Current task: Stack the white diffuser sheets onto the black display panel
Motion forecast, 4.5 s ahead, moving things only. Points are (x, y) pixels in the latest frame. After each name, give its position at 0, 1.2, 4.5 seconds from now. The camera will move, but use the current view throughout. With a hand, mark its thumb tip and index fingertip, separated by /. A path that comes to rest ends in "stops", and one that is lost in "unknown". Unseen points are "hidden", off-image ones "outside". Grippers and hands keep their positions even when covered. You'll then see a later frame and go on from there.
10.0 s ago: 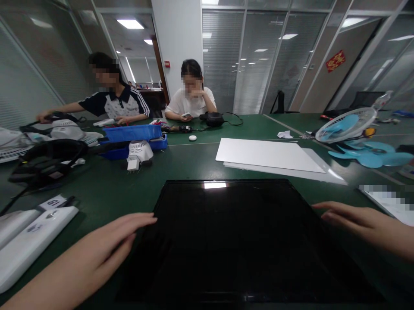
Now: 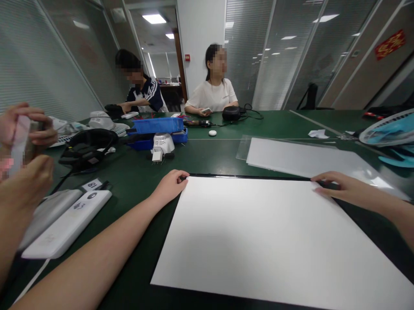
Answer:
white diffuser sheet: (268, 231) (264, 231) (259, 227)
left hand: (187, 180)/(189, 177) (196, 190)/(188, 176) (195, 179)/(189, 171)
right hand: (315, 186)/(312, 181) (310, 184)/(315, 184) (303, 181)/(317, 186)

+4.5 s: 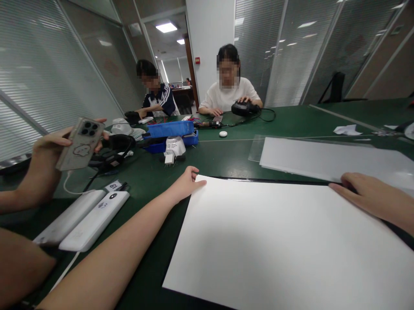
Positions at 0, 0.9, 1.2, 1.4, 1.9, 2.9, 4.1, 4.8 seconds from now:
left hand: (206, 182)/(199, 173) (199, 176)/(201, 174) (200, 180)/(201, 177) (201, 180)/(201, 177) (196, 184)/(200, 178) stops
right hand: (328, 185)/(346, 192) (333, 187)/(328, 183) (331, 188)/(329, 182) (331, 188)/(329, 182) (336, 191)/(333, 184) stops

